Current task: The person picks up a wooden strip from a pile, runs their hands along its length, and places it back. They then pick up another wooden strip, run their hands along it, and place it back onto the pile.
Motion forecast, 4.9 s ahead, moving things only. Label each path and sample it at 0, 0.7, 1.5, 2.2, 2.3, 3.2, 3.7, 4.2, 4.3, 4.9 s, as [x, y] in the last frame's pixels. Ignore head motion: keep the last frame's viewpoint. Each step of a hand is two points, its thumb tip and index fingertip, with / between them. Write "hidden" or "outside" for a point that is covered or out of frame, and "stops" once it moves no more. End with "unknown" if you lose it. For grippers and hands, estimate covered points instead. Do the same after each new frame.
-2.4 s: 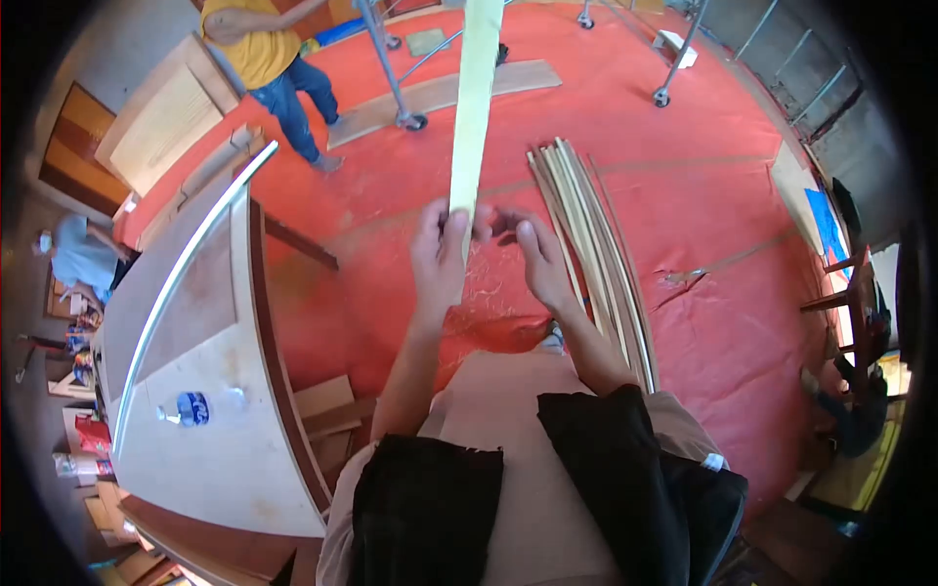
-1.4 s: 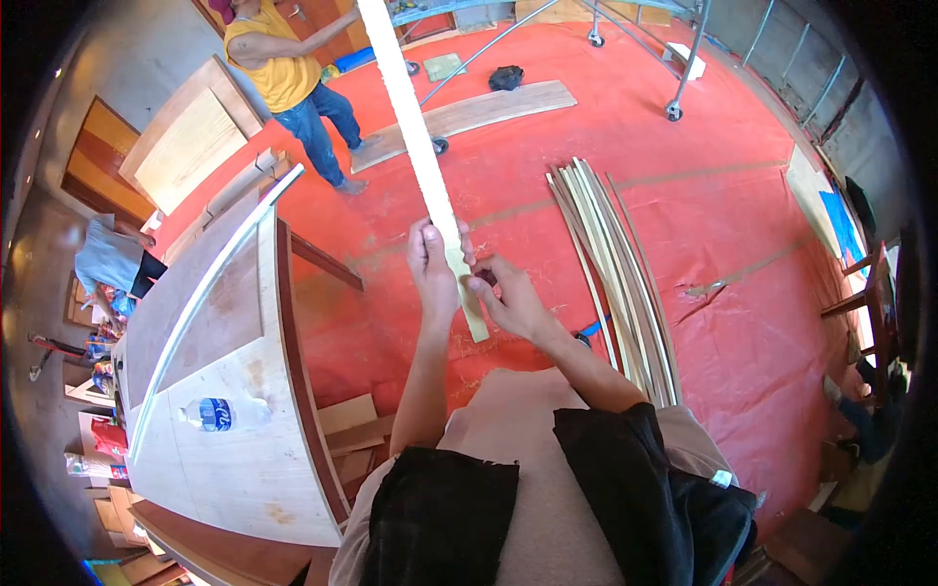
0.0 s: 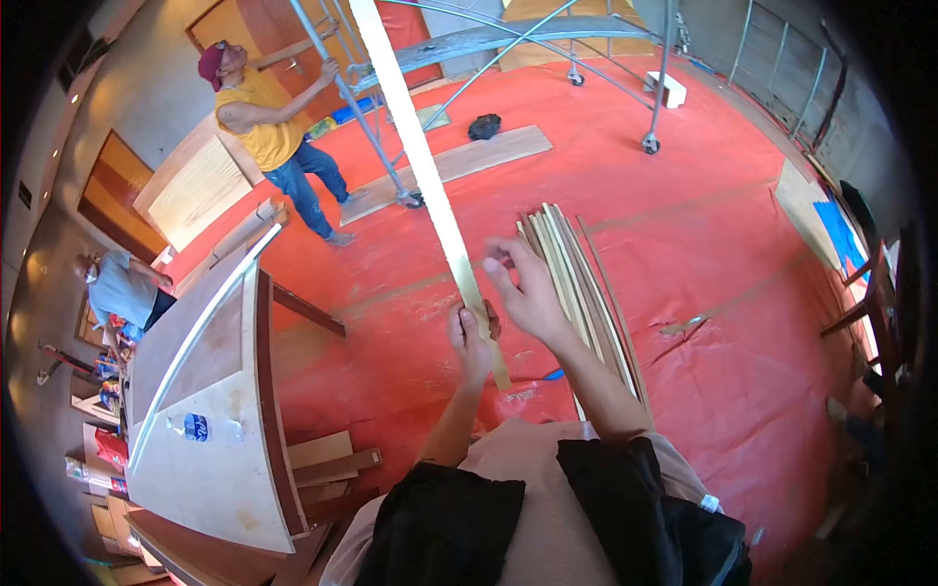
long pale wooden strip: [413, 144] [612, 217] hidden hidden hidden hidden hidden hidden hidden hidden
long pale wooden strip with splintered edges: hidden hidden hidden hidden hidden outside [269, 563] [234, 517] [228, 513] [242, 471]
left hand: [463, 309]/[477, 304] [511, 423]/[514, 413] [472, 454]/[470, 453] [380, 542]/[376, 546] [381, 577]/[379, 579] outside [284, 558]/[275, 546] [236, 526]/[229, 512] [231, 522]/[225, 509] [280, 491]/[287, 472]
right hand: [486, 267]/[492, 240] [648, 376]/[659, 358] [607, 378]/[614, 366] [478, 407]/[475, 393] [461, 405]/[458, 390] [467, 409]/[469, 402] [425, 417]/[402, 392] [432, 402]/[420, 389] [424, 417]/[423, 408] [328, 444]/[344, 445]

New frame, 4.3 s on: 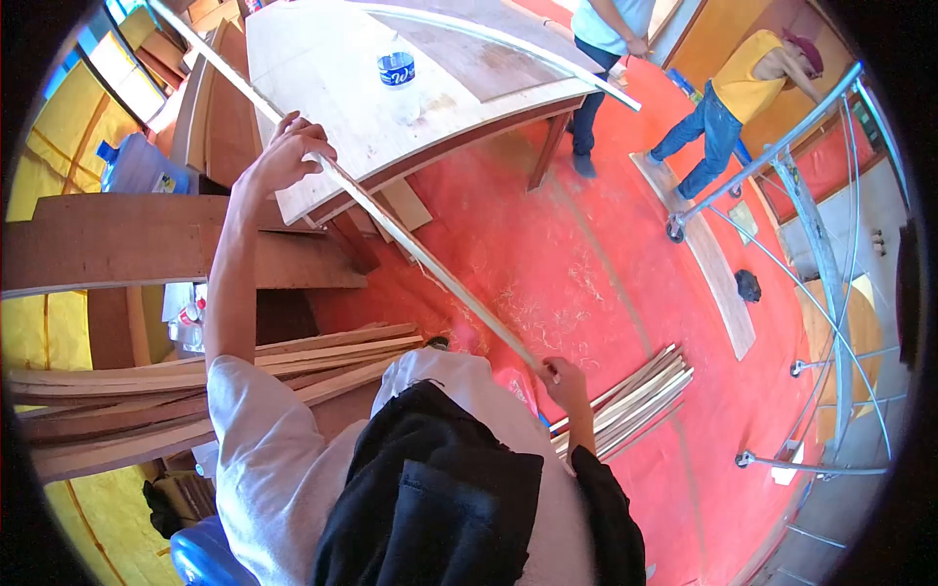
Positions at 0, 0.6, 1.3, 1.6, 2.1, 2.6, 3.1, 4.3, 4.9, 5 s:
long pale wooden strip with splintered edges: [325, 163] [400, 166] [408, 224] [422, 247] [387, 249] [355, 235] [350, 236] [345, 239] [344, 232] [346, 246]
left hand: [315, 171]/[331, 158] [398, 231]/[427, 230] [422, 242]/[429, 246] [421, 247]/[433, 249] [385, 252]/[394, 252] [369, 252]/[377, 252] [364, 239]/[372, 234] [359, 247]/[368, 241] [360, 257]/[371, 255] [365, 274]/[373, 268]
right hand: [540, 370]/[547, 363] [496, 286]/[494, 299] [563, 334]/[553, 340] [541, 391]/[536, 403] [495, 431]/[494, 428] [438, 400]/[451, 398] [428, 388]/[439, 390] [397, 336]/[412, 345] [423, 294]/[421, 303] [508, 220]/[503, 221]

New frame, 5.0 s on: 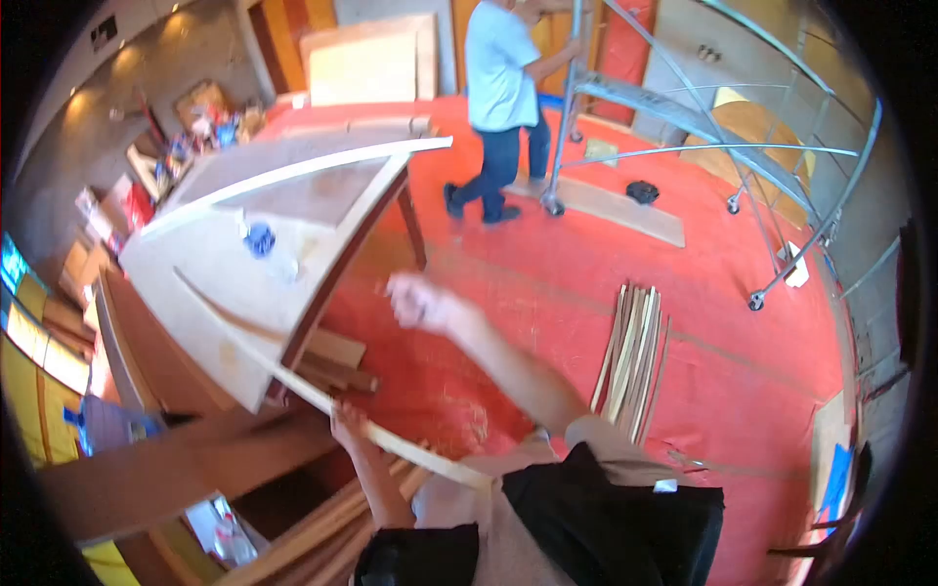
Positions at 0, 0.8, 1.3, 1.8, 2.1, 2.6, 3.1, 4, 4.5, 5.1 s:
long pale wooden strip with splintered edges: [305, 391] [321, 379] [317, 383] [318, 383] [323, 375] stops
left hand: [332, 403]/[335, 396] [353, 401]/[375, 395] [384, 424]/[392, 432] [378, 418]/[388, 426] [348, 456]/[355, 458] [381, 426]/[385, 429] [376, 408]/[380, 415] [336, 419]/[339, 423] [362, 396]/[363, 384] [373, 381]/[372, 379]
right hand: [390, 287]/[387, 291] [444, 430]/[446, 439] [444, 437]/[446, 444] [442, 439]/[441, 445] [445, 437]/[444, 443] [446, 436]/[447, 444] [448, 437]/[448, 444] [454, 438]/[454, 444] [456, 443]/[457, 449] [460, 445]/[466, 453]

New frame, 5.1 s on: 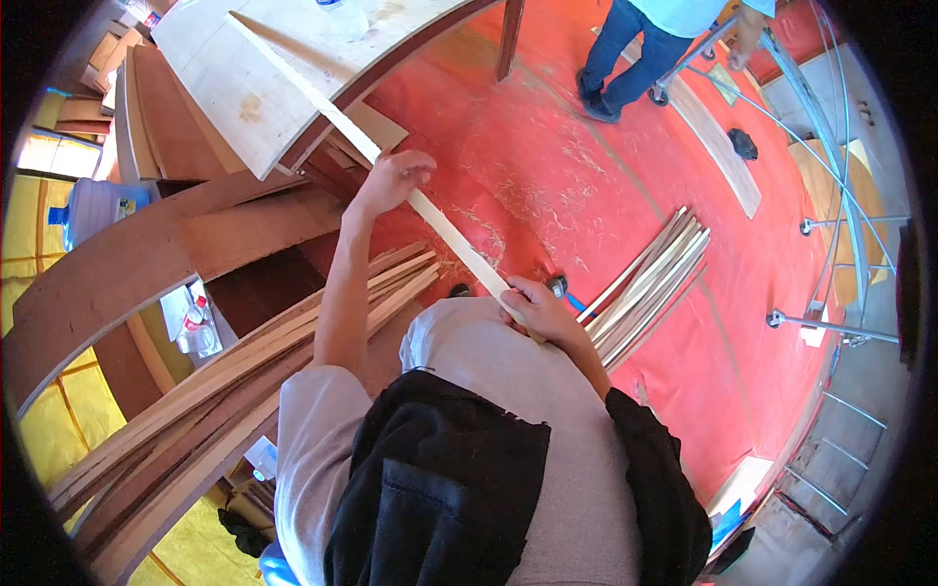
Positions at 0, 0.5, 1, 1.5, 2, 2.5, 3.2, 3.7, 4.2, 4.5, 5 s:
long pale wooden strip with splintered edges: [366, 148] [369, 148] [366, 142] [390, 149] [372, 134] [375, 140] [374, 131] [368, 139] [419, 172] [408, 191] [413, 197]
left hand: [427, 175]/[426, 173] [427, 187]/[423, 189] [439, 196]/[441, 190] [438, 184]/[439, 184] [343, 141]/[358, 150] [422, 188]/[426, 204] [346, 195]/[352, 197] [373, 155]/[388, 147] [419, 171]/[425, 164] [415, 196]/[424, 184] [419, 203]/[428, 192]
right hand: [503, 294]/[503, 305] [505, 290]/[503, 302] [504, 285]/[502, 296] [551, 265]/[517, 276] [535, 292]/[524, 287] [528, 285]/[525, 283] [538, 285]/[538, 279] [557, 326]/[557, 316] [533, 265]/[539, 263] [489, 258]/[500, 258] [493, 248]/[505, 254]

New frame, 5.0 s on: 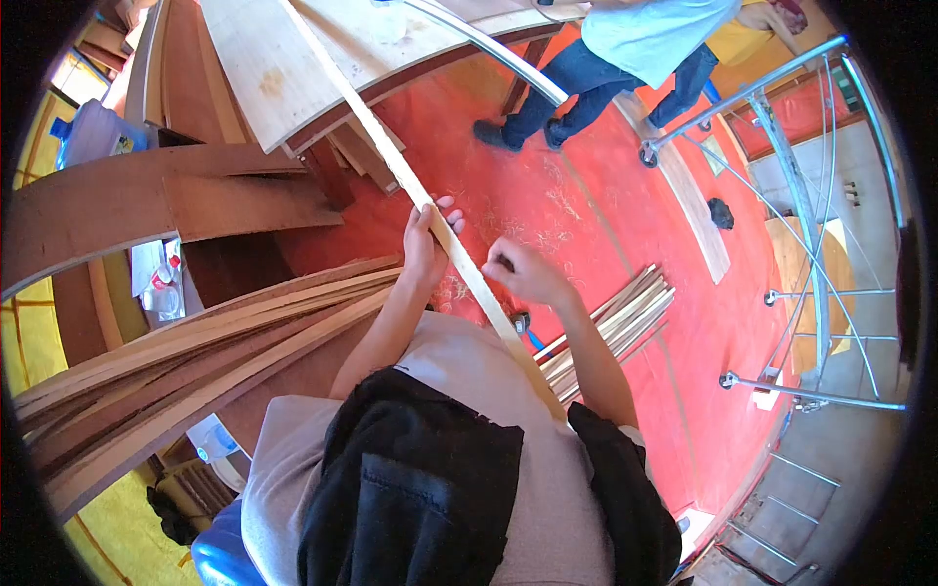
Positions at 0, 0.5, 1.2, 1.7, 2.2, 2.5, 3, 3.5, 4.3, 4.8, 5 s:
long pale wooden strip with splintered edges: [421, 199] [421, 199] [420, 197] [422, 190] [418, 190] [423, 193] [421, 194] [423, 188] [433, 185] stops
left hand: [425, 206]/[435, 197] [425, 203]/[435, 195] [427, 203]/[433, 198] [428, 199]/[435, 189] [418, 196]/[430, 188] [422, 195]/[432, 190] [425, 195]/[433, 192] [425, 193]/[436, 191] [444, 201]/[454, 204] [449, 211]/[458, 215] [449, 209]/[458, 214]
right hand: [491, 259]/[499, 267] [486, 257]/[487, 264] [471, 269]/[486, 278] [475, 264]/[487, 272] [469, 245]/[477, 259] [470, 261]/[483, 263] [498, 202]/[522, 213] [468, 241]/[480, 244] [476, 223]/[484, 224] [457, 199]/[466, 200] [456, 200]/[464, 204]

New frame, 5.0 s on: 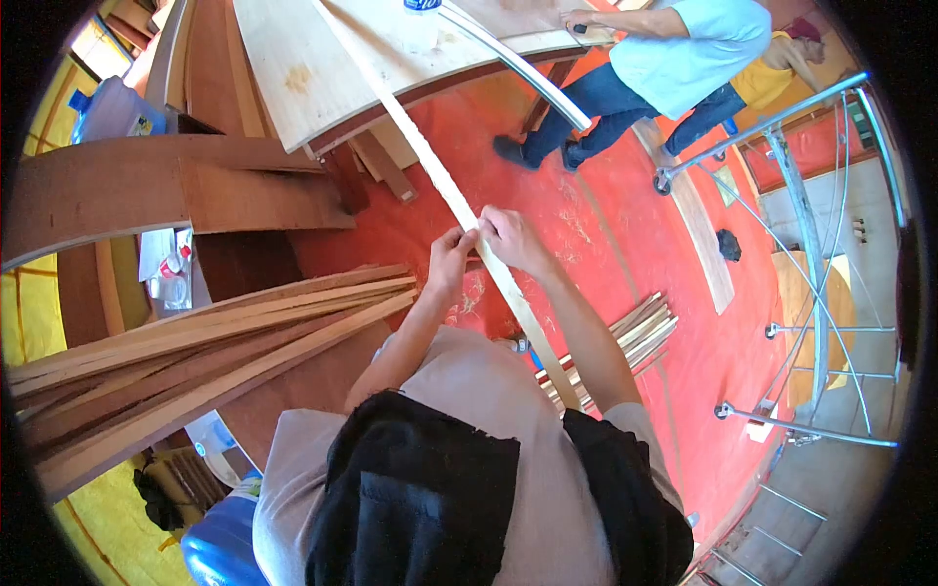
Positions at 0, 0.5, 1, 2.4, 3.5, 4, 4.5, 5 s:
left hand: [473, 231]/[481, 235] [478, 236]/[486, 240] [476, 244]/[483, 248] [477, 244]/[484, 247] [472, 246]/[482, 247] [436, 221]/[446, 221] [436, 209]/[434, 218] [385, 207]/[384, 208]
right hand: [481, 222]/[488, 226] [490, 228]/[490, 227] [508, 199]/[517, 201] [489, 240]/[491, 240] [477, 235]/[479, 238] [480, 269]/[478, 266] [482, 276]/[484, 281] [488, 282]/[490, 285]

